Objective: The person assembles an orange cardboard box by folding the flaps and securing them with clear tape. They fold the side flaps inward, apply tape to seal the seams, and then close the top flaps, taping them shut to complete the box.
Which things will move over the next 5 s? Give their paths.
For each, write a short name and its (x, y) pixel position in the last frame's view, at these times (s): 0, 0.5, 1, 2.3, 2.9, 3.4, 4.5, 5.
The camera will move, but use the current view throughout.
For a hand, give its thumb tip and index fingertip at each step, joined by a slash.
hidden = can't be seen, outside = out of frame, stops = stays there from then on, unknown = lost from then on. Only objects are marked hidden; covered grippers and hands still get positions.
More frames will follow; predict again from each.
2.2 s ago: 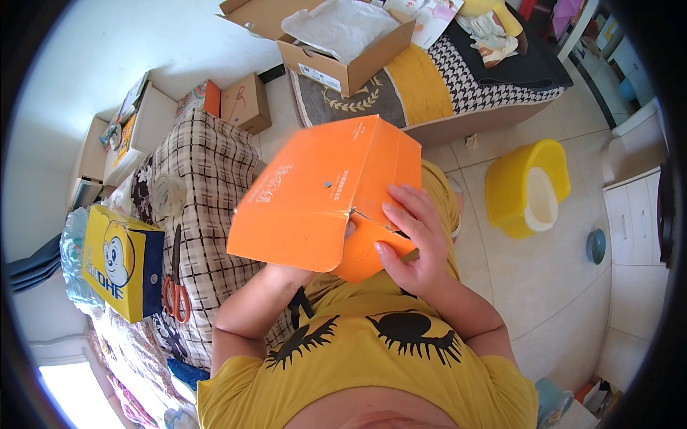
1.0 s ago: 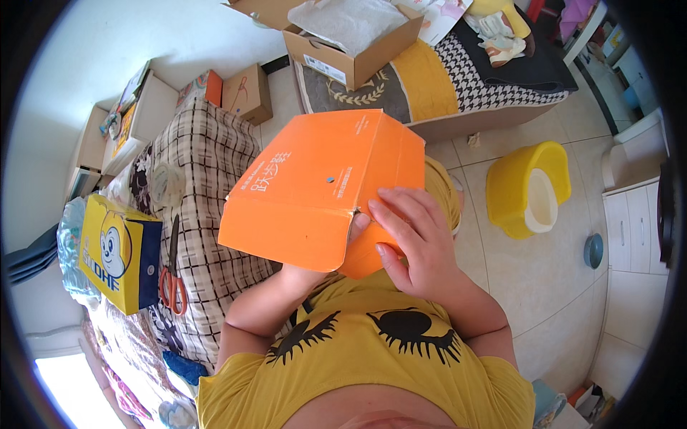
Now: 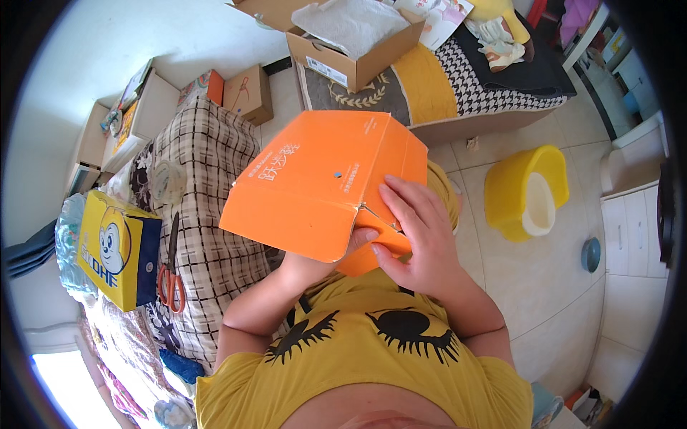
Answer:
orange cardboard shoe box: (327, 184) (349, 191) (349, 190) (368, 177) (359, 173) (404, 154) (407, 157) (397, 173)
left hand: (371, 231)/(363, 203) (372, 235)/(378, 210) (382, 230)/(388, 206) (378, 244)/(388, 221) (380, 235)/(391, 209) (363, 232)/(371, 209) (408, 195)/(428, 160) (439, 169)/(468, 156)
right hand: (384, 243)/(387, 189) (403, 215)/(417, 158) (402, 203)/(405, 167) (422, 228)/(415, 215) (384, 251)/(360, 224) (457, 238)/(463, 213) (464, 200)/(513, 159) (444, 210)/(494, 164)

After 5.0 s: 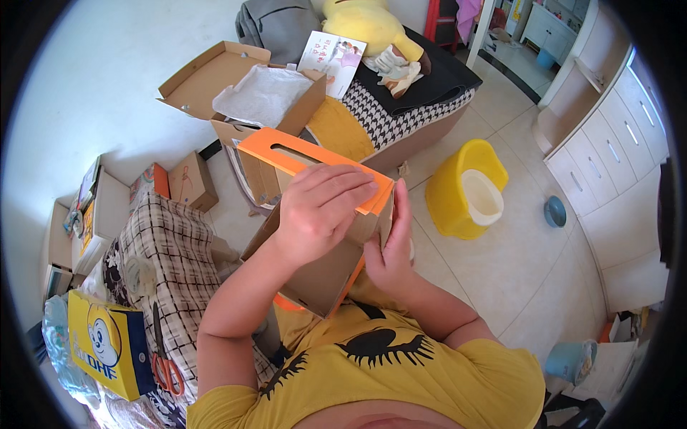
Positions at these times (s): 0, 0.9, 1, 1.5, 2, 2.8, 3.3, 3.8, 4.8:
orange cardboard shoe box: (320, 220) (309, 230) (310, 231) (311, 229) (313, 229) (306, 225) (303, 226) (304, 224) (261, 259)
left hand: (351, 205)/(368, 185) (344, 223)/(351, 213) (345, 222)/(352, 214) (344, 222)/(357, 212) (342, 222)/(356, 214) (334, 221)/(347, 213) (334, 224)/(347, 216) (338, 231)/(349, 220) (285, 249)/(275, 228)
right hand: (374, 236)/(400, 182) (385, 215)/(384, 217) (383, 216)/(382, 218) (375, 226)/(391, 201) (362, 241)/(378, 179) (340, 239)/(364, 180) (336, 241)/(363, 180) (337, 242)/(363, 181) (352, 270)/(376, 190)

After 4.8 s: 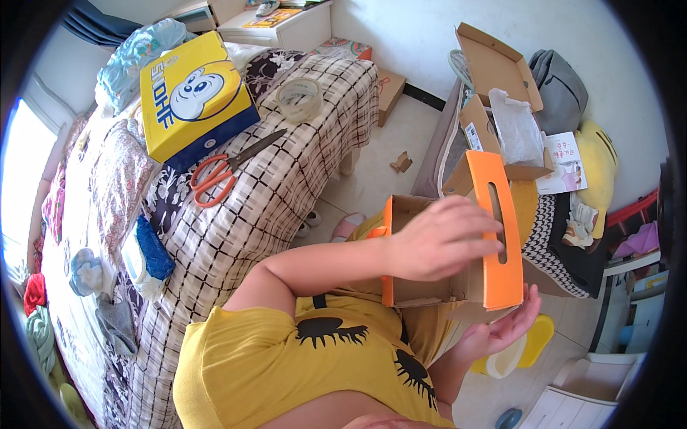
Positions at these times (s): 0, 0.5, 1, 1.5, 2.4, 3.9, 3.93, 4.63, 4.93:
orange cardboard shoe box: (462, 245) (428, 242) (424, 241) (436, 252) stops
roll of clear tape: (299, 100) (304, 99) (356, 87) (450, 173) (464, 194) (373, 92) (356, 87) (293, 90) (293, 90)
strip of clear tape: hidden hidden hidden hidden hidden (496, 221) (495, 220) (463, 230) (457, 234)
left hand: (464, 253)/(495, 244) (298, 107)/(298, 101) (341, 114)/(337, 98) (420, 204)/(425, 192) (423, 217)/(434, 213) (366, 114)/(363, 101) (353, 102)/(350, 90) (458, 193)/(456, 194) (451, 223)/(453, 207)
right hand: (487, 321)/(536, 294) (414, 333)/(492, 308) (393, 321)/(428, 287) (477, 257)/(505, 233) (485, 221)/(491, 224) (497, 238)/(513, 234) (497, 238)/(514, 234) (456, 244)/(480, 237) (458, 248)/(473, 242)

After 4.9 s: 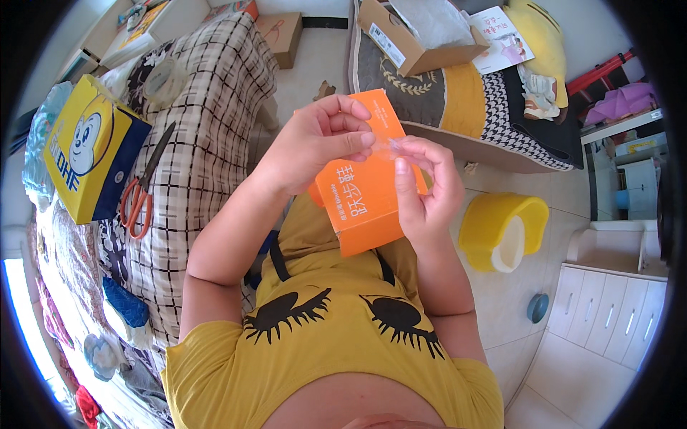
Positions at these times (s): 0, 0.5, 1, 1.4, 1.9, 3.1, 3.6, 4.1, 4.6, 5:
orange cardboard shoe box: (367, 182) (367, 182) (359, 170) (359, 168) (373, 165) (413, 190) (448, 199) (445, 204) (437, 207) (434, 212)
strip of clear tape: (383, 146) (351, 166) (262, 122) (288, 108) (289, 98) (300, 89) (309, 81) (304, 99) (300, 110) (286, 134)
left hand: (369, 136)/(367, 116) (331, 165)/(331, 151) (252, 141)/(250, 122) (292, 128)/(287, 111) (296, 130)/(286, 106) (332, 182)/(292, 103) (346, 190)/(291, 94) (338, 206)/(284, 110) (335, 204)/(285, 121) (341, 217)/(273, 145)
right hand: (390, 161)/(406, 148) (369, 188)/(380, 155) (371, 240)/(366, 199) (374, 226)/(387, 193) (390, 214)/(448, 175) (465, 182)/(475, 153) (487, 202)/(526, 184) (493, 211)/(516, 205) (485, 211)/(508, 211) (485, 223)/(506, 211)

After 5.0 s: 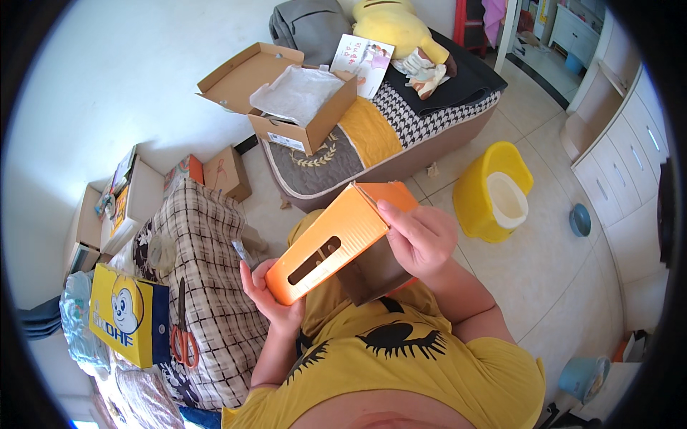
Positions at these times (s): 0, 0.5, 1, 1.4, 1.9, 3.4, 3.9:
orange cardboard shoe box: (343, 242) (328, 253) (309, 255) (284, 218) (379, 229) (307, 247) (304, 248)
strip of clear tape: (242, 252) (233, 270) (233, 291) (234, 284) (339, 282) (317, 194) (313, 196)
left hand: (309, 284)/(240, 262) (299, 295)/(231, 280) (292, 298)/(233, 301) (301, 283)/(237, 295) (374, 335)/(327, 292) (314, 235)/(315, 194) (309, 236)/(310, 195)
right hand: (394, 220)/(381, 204) (373, 220)/(359, 215) (334, 234)/(323, 212) (286, 210)/(277, 199) (431, 201)/(413, 194) (320, 240)/(319, 245) (314, 242)/(314, 248)

